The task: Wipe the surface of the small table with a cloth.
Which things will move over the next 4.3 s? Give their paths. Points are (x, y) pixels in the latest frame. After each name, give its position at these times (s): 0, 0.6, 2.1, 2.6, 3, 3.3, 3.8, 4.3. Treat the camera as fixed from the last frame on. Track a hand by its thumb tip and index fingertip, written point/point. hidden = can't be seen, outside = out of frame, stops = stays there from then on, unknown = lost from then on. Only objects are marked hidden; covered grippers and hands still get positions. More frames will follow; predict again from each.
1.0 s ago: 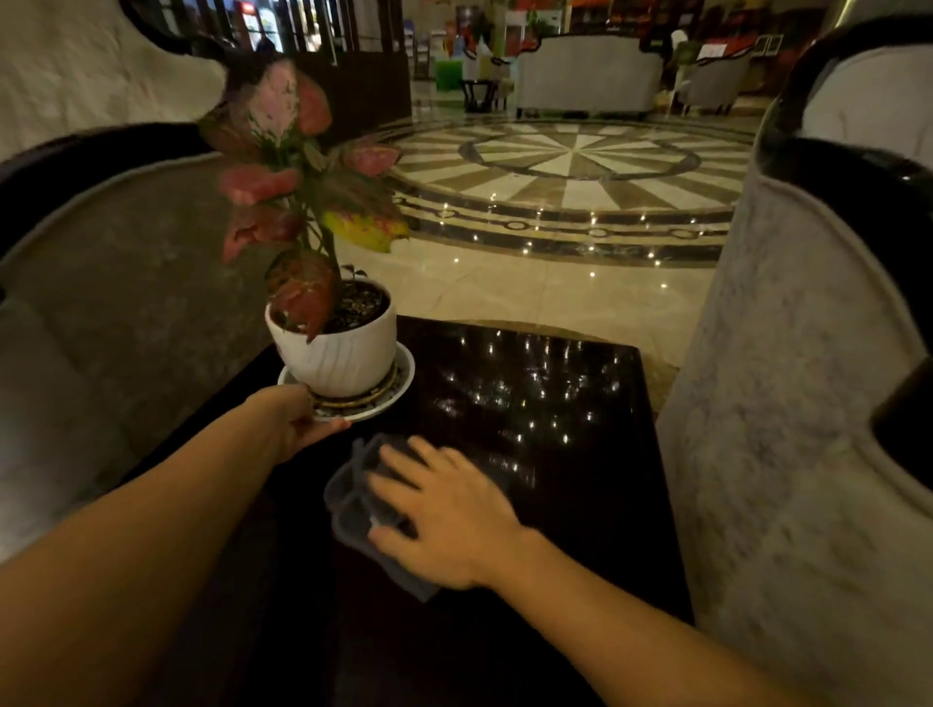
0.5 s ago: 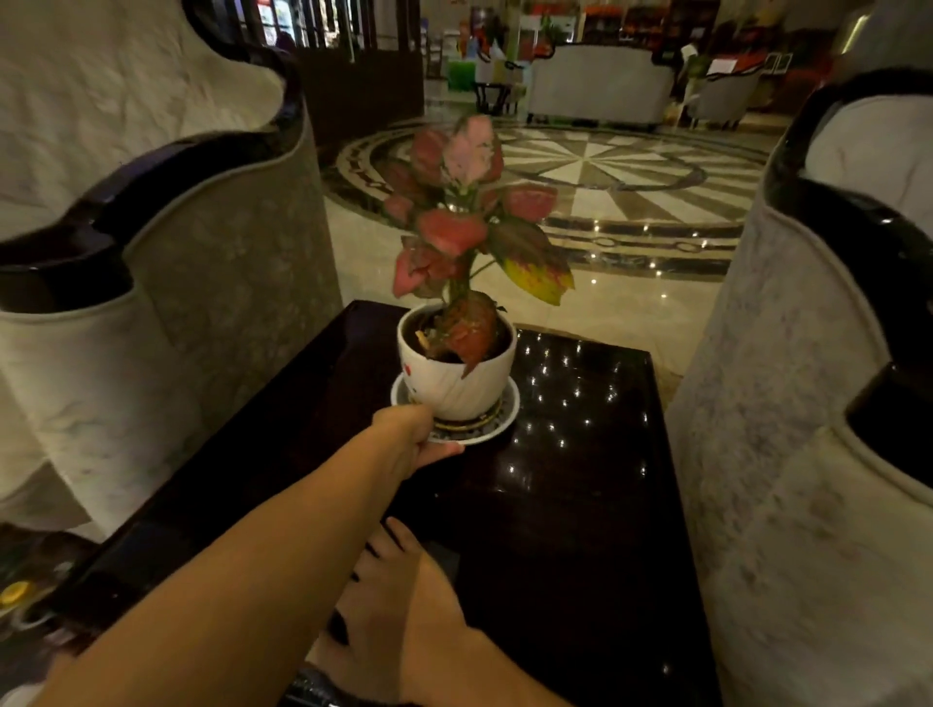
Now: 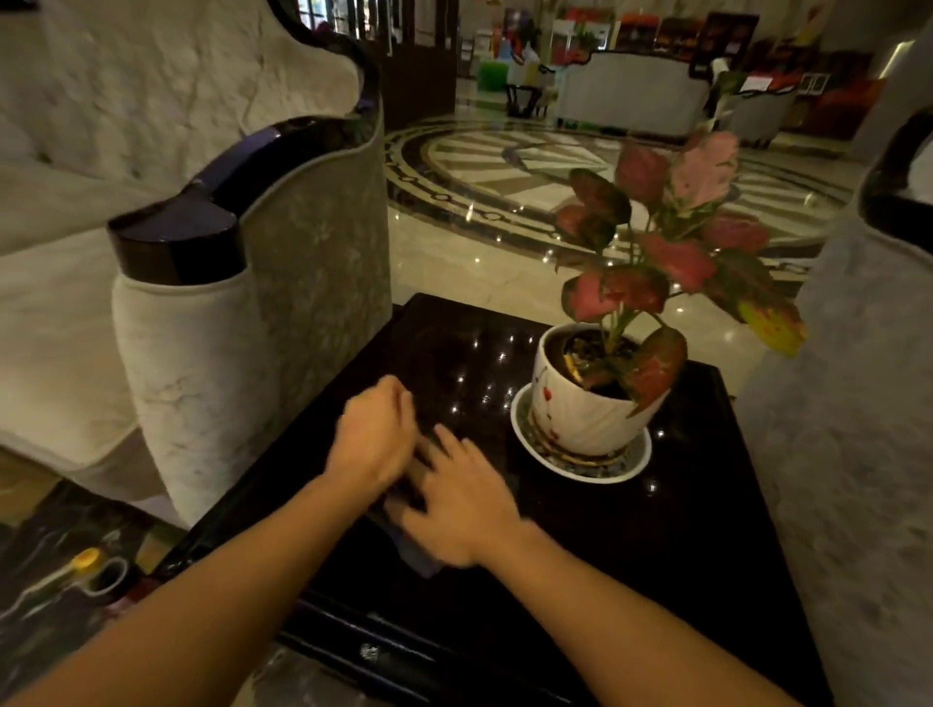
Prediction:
dark gray cloth: (418, 518) (470, 322) outside hidden hidden outside outside (743, 679)
left hand: (409, 395)/(406, 411) (380, 475)/(336, 407) outside unknown
right hand: (390, 502)/(393, 452) (455, 317)/(480, 310) outside unknown

